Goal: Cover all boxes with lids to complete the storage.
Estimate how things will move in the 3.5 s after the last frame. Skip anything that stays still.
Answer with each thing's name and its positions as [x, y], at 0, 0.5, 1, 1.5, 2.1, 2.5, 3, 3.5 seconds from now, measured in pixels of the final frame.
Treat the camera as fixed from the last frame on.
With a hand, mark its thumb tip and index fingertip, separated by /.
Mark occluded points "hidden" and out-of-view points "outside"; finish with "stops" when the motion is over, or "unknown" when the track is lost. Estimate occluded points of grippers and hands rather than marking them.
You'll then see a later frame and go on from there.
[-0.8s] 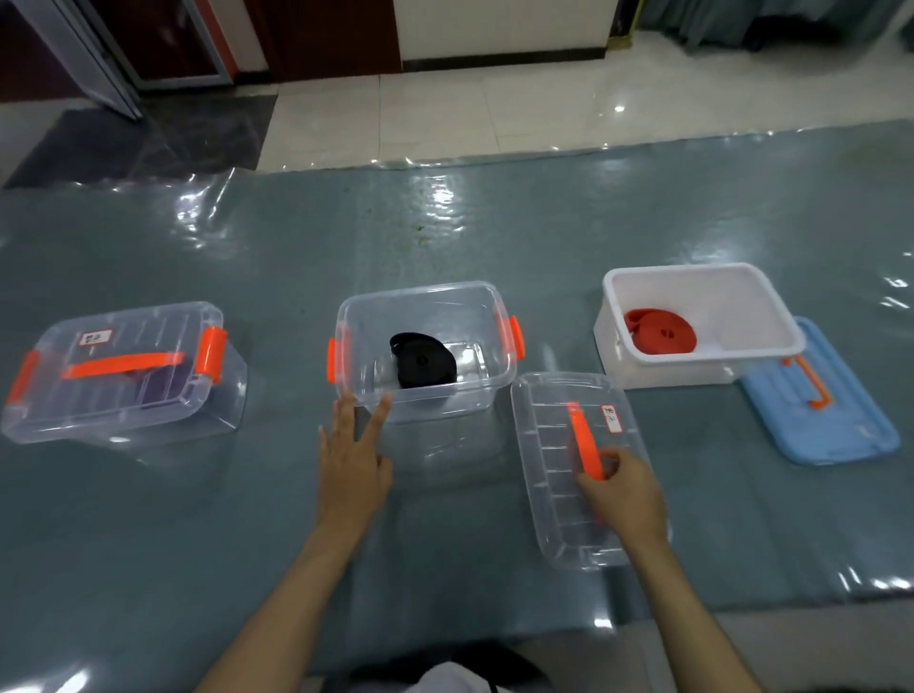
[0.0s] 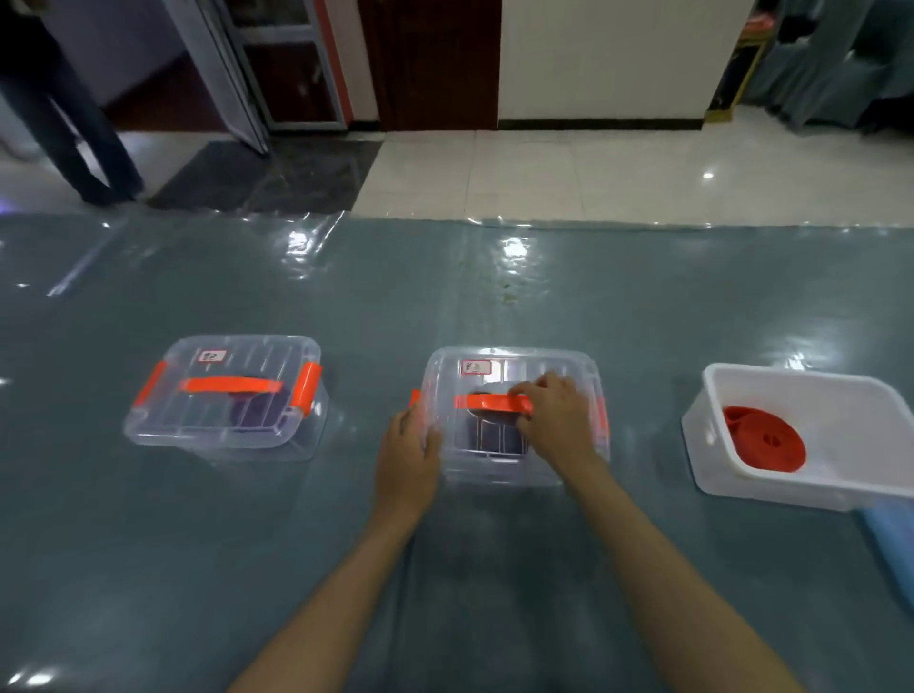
blue lid with orange handle: [895, 547] [895, 547] [895, 547] [895, 547] [895, 547] outside [830, 407] [774, 429]
left hand: [430, 430]/[422, 400] [434, 413]/[418, 401] [431, 437]/[428, 404] [575, 601]/[585, 578] [751, 531]/[774, 467] [732, 536]/[770, 468] [777, 472]/[770, 462] [740, 442]/[737, 440]
right hand: [522, 415]/[515, 393] [573, 409]/[590, 410] [594, 441]/[591, 428] [757, 634]/[754, 627] outside outside outside [893, 433]/[890, 399]

